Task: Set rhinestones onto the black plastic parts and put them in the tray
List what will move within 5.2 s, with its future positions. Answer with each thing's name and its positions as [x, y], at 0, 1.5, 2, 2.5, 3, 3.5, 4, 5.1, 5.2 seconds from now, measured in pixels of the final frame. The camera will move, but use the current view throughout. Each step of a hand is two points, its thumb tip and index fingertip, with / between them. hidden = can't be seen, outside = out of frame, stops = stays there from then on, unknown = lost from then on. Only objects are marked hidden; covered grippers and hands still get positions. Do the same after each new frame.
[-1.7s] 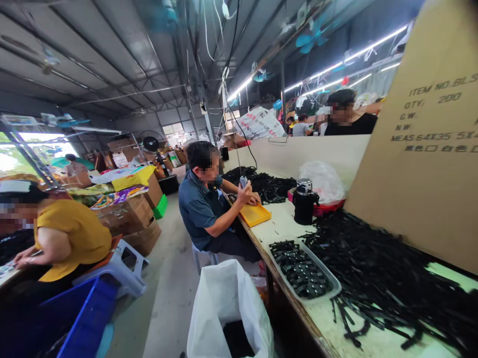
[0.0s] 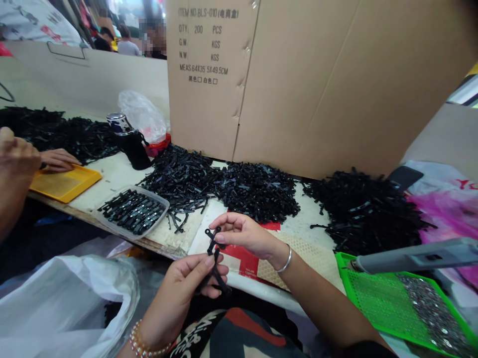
black plastic linkage part: [214, 261] hidden hidden [193, 250] [234, 265] [226, 260] [233, 268] [288, 270] [296, 265]

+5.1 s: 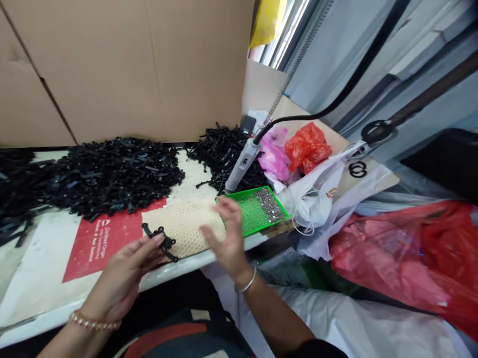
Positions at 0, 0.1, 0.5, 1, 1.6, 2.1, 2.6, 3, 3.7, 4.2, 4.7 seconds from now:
black plastic linkage part: [162, 243] [172, 233] [208, 219] stops
grey electric screwdriver: [242, 165] [242, 165] [261, 163] [256, 172] [252, 173] [251, 173] [247, 167] [239, 169] [237, 171] [228, 174] [261, 168]
left hand: [163, 240]/[164, 240] [172, 231]/[172, 230] [209, 216]/[209, 217] [209, 218]/[211, 218] [208, 219]/[210, 218] [208, 219]/[211, 219] [209, 219]/[210, 220] [214, 219]/[210, 220] [213, 219]/[210, 220] [216, 219]/[209, 221] [209, 219]/[208, 219]
right hand: [204, 227]/[212, 207] [239, 193]/[260, 175] [241, 173]/[245, 165] [240, 176]/[240, 174] [237, 178]/[237, 177] [235, 179]/[236, 180] [231, 171]/[227, 165] [221, 174]/[219, 169] [219, 177]/[216, 171] [207, 183]/[208, 181] [245, 170]/[245, 168]

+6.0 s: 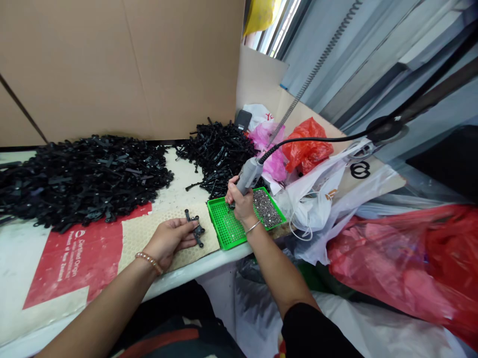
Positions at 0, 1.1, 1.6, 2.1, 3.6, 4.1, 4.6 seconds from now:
grey electric screwdriver: [247, 178] [230, 187] [230, 188] [232, 188] [250, 179] [245, 180] [246, 180]
right hand: [229, 185]/[230, 183] [207, 199]/[207, 189] [205, 200]/[207, 191] [206, 201]/[207, 191] [230, 186]/[232, 180] stops

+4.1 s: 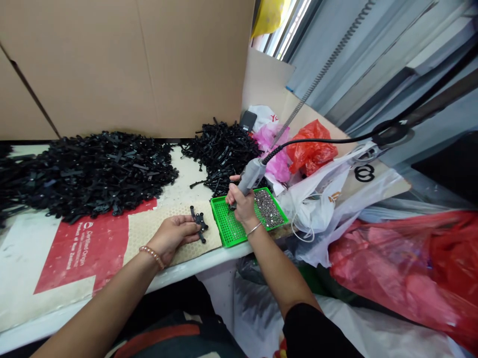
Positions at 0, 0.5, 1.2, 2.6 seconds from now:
grey electric screwdriver: [249, 178] [250, 179] [232, 181] [230, 185]
right hand: [231, 185]/[232, 180] [233, 184]/[234, 179] [208, 186]/[209, 174] [206, 192]/[208, 183]

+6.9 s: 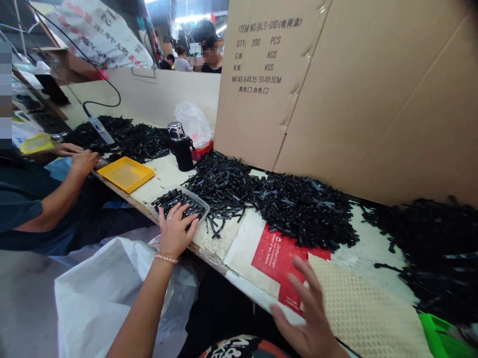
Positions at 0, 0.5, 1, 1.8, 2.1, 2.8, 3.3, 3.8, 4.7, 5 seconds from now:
left hand: [196, 219]/[198, 217] [186, 225]/[177, 210] [185, 226]/[170, 208] [179, 232]/[174, 222] [170, 229]/[170, 219] [162, 221]/[164, 210] [161, 230]/[175, 223] [166, 232]/[176, 225] [160, 223]/[164, 216] [162, 223]/[166, 216]
right hand: [280, 297]/[287, 274] [197, 232]/[194, 215] [202, 231]/[196, 212] [374, 249]/[376, 244] [372, 253]/[373, 244] [348, 243]/[347, 224] [194, 238]/[184, 225] [192, 233]/[183, 224] [182, 230]/[185, 230] [181, 232]/[182, 232]

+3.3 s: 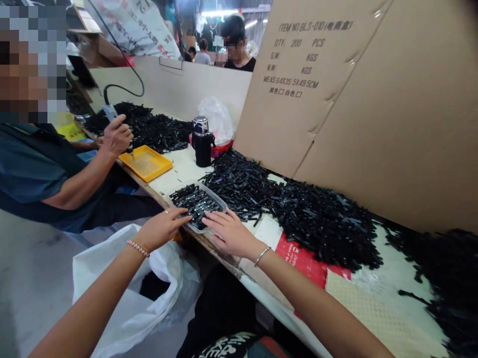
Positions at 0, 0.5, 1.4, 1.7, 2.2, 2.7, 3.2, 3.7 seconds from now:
left hand: [178, 223]/[191, 218] [184, 227]/[193, 220] [179, 217]/[182, 210] [182, 217]/[184, 210] [183, 220]/[187, 215] [185, 223]/[190, 220] [189, 224]/[193, 217] [189, 225]/[194, 217]
right hand: [211, 236]/[203, 222] [208, 231]/[201, 221] [199, 227]/[201, 227] [197, 228]/[199, 228] [195, 227]/[201, 227] [200, 227]/[202, 226] [217, 215]/[208, 212] [284, 217]/[275, 204]

